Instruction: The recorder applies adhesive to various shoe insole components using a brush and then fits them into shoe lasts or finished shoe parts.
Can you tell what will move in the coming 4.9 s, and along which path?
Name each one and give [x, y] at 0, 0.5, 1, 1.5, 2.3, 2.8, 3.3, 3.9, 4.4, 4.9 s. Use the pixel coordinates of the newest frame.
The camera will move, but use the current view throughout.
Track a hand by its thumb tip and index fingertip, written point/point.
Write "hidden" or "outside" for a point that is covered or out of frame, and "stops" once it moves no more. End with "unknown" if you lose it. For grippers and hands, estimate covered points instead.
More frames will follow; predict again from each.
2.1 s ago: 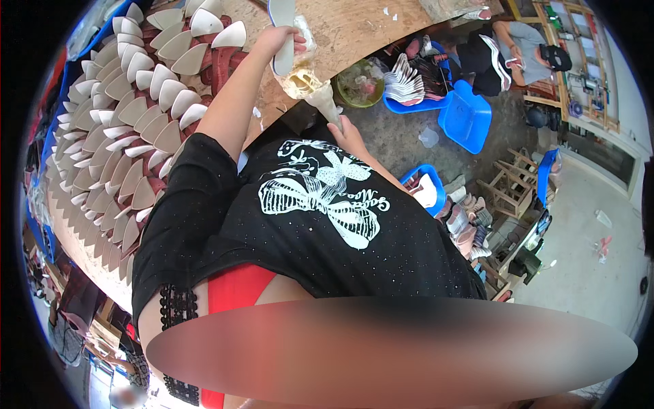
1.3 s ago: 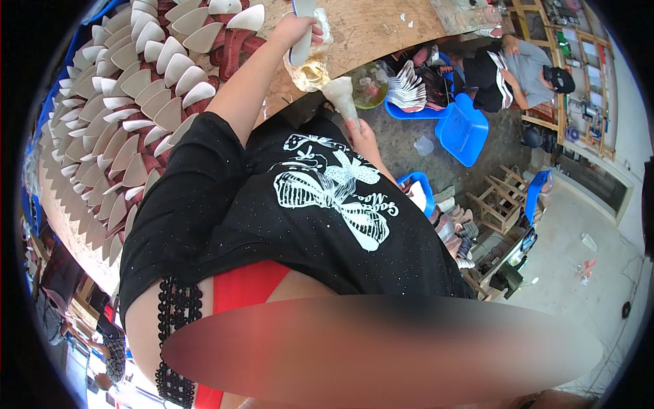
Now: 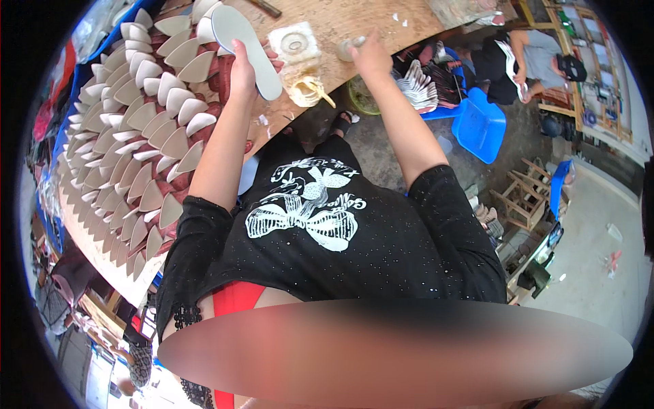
white insole: [248, 51] [236, 92] [235, 105] [239, 104] [250, 93] [259, 88] [256, 88] [259, 88] [255, 94] [262, 91]
glue brush: [322, 95] [316, 89] [322, 86] [332, 79] [337, 100] [327, 100] [337, 102] [336, 105] [325, 98] [337, 100]
left hand: [234, 41]/[268, 43] [206, 89]/[263, 75] [206, 102]/[254, 89] [211, 100]/[257, 89] [223, 87]/[262, 76] [238, 78]/[273, 67] [233, 80]/[268, 74] [238, 78]/[271, 73] [236, 84]/[267, 79] [244, 81]/[273, 77]
right hand: [349, 45]/[370, 35] [328, 91]/[336, 96] [342, 91]/[355, 98] [358, 88]/[370, 97] [352, 103]/[361, 117] [348, 108]/[357, 120] [351, 109]/[358, 122] [352, 110]/[361, 123] [346, 105]/[354, 117] [351, 105]/[357, 121]

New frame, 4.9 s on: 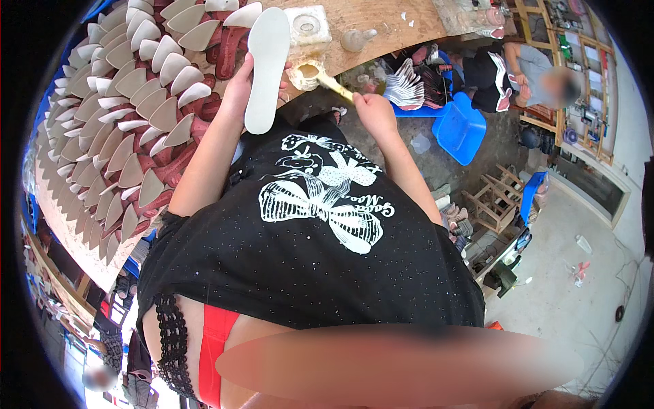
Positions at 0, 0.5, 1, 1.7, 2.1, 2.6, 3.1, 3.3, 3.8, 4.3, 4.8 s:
white insole: [266, 69] [274, 69] [311, 77] [319, 79] [319, 76] [329, 45] [328, 24] [321, 21] [308, 12] [299, 12] [309, 9]
glue brush: [337, 88] [337, 91] [367, 46] [357, 62] [401, 40] [362, 45] [374, 37] [364, 67] [366, 95] [412, 64] [367, 43]
left hand: [250, 55]/[280, 56] [259, 52]/[287, 56] [289, 40]/[330, 63] [297, 40]/[333, 68] [297, 38]/[333, 64] [294, 17]/[341, 28] outside outside outside outside outside
right hand: [351, 95]/[354, 111] [355, 97]/[359, 112] [394, 62]/[397, 78] [391, 77]/[398, 91] [427, 60]/[426, 76] [396, 69]/[400, 91] [407, 66]/[408, 88] [400, 84]/[408, 103] [399, 108]/[411, 126] [449, 92]/[445, 111] [407, 65]/[421, 88]

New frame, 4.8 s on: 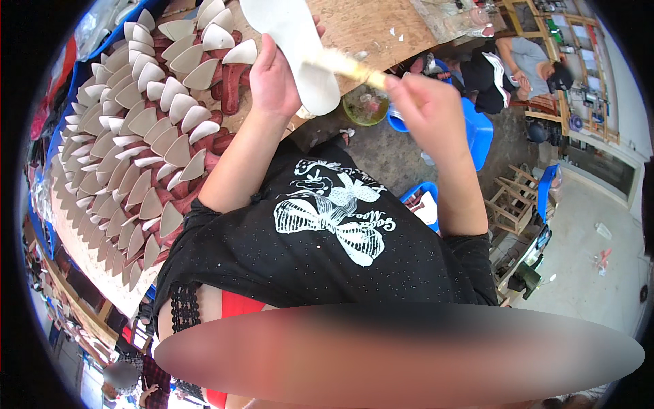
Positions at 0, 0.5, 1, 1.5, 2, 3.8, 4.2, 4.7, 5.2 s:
white insole: [296, 43] [309, 56] [317, 65] [304, 68] [277, 53] [212, 91] [252, 92] [279, 79] [263, 87]
translucent conical glue pot cap: [347, 64] [347, 64] [347, 64] [347, 64] [347, 64] [347, 64] [350, 64] [359, 60] [303, 75]
glue brush: [354, 70] [354, 31] [369, 8] [367, 18] [361, 93] [313, 100] stops
left hand: [265, 33]/[301, 15] [274, 40]/[313, 22] [289, 48]/[326, 39] [276, 50]/[314, 37] [240, 35]/[276, 14] [182, 96]/[210, 64] [228, 89]/[257, 74] [259, 74]/[289, 64] [245, 86]/[270, 72]
right hand: [392, 86]/[410, 105] [397, 51]/[410, 69] [371, 4]/[390, 12] [389, 35]/[406, 42] [397, 106]/[422, 122] [356, 64]/[376, 54] [363, 67]/[373, 63] [406, 53]/[412, 52] [351, 53]/[360, 44]

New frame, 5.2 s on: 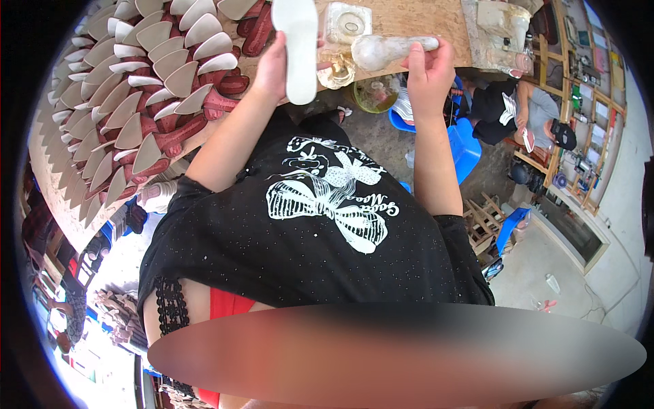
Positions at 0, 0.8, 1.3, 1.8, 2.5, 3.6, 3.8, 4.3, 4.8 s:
white insole: [299, 39] [232, 66] [240, 63] [244, 56] [246, 48] [285, 63] [282, 44] stops
translucent conical glue pot cap: [388, 50] [326, 55] [318, 59] [328, 63] [340, 64] [339, 67] [343, 67] [340, 76] [351, 81]
left hand: [281, 31]/[311, 27] [225, 59]/[259, 44] [232, 54]/[268, 40] [237, 51]/[274, 43] [234, 55]/[268, 43] [288, 52]/[282, 61] [311, 54]/[287, 41] [359, 59]/[361, 9] [360, 56]/[362, 9]
right hand: [410, 45]/[421, 40] [381, 56]/[393, 49] [346, 56]/[357, 46] [356, 74]/[364, 62] [357, 75]/[366, 63] [349, 74]/[358, 66] [346, 73]/[356, 65] [337, 88]/[349, 72] [353, 99]/[362, 83]

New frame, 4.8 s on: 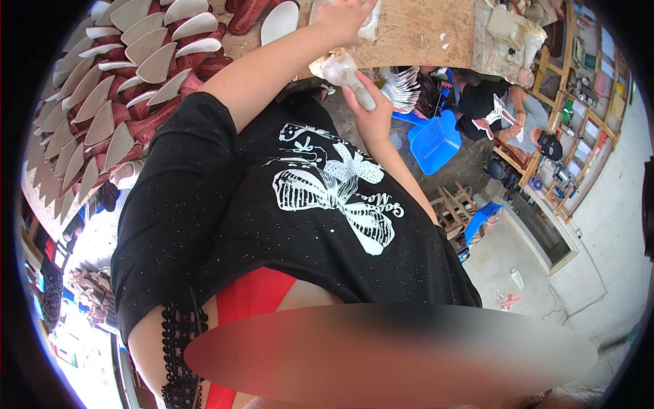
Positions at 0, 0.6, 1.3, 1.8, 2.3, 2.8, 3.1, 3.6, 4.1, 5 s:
white insole: [279, 25] [279, 25] [279, 25] [279, 25] [279, 25] [278, 49] [280, 49] [282, 52] [296, 146] [474, 251]
translucent conical glue pot cap: [348, 78] [337, 66] [344, 67] [337, 61] [337, 59] [337, 59] [337, 59] [337, 59] [337, 59] hidden
left hand: [359, 45]/outside [356, 47]/outside [352, 50]/[374, 4] [357, 45]/outside [282, 58]/[257, 40] [268, 35]/[265, 41] [265, 36]/[272, 44] [262, 32]/[267, 33] [243, 77]/[271, 67] [481, 207]/[471, 211]
right hand: [345, 92]/[357, 76] [332, 74]/[345, 60] [334, 71]/[343, 55] [330, 65]/[343, 49] [352, 85]/[373, 67] [319, 108]/[317, 105] [335, 115]/[333, 113] [350, 158]/[349, 159] [343, 180]/[343, 184] [319, 221]/[313, 222]

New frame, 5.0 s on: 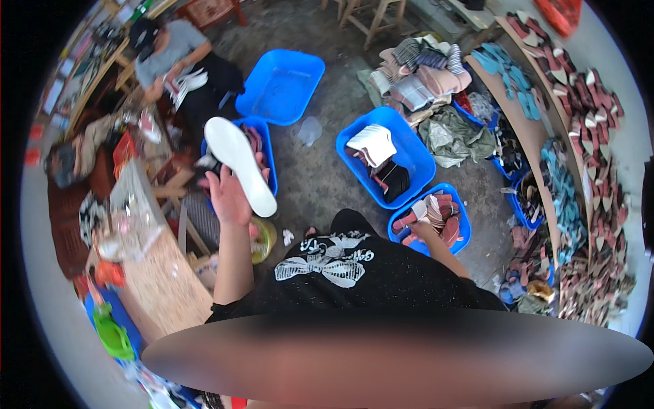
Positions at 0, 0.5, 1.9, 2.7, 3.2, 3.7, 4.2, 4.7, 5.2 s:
white insole: [240, 164] outside outside outside outside outside outside outside outside
left hand: [205, 174]/[234, 150] [284, 27]/[312, 29] outside outside outside outside outside outside outside
right hand: [407, 229]/[410, 234] [411, 189]/[415, 196] [429, 29]/[428, 33] outside outside outside outside outside outside

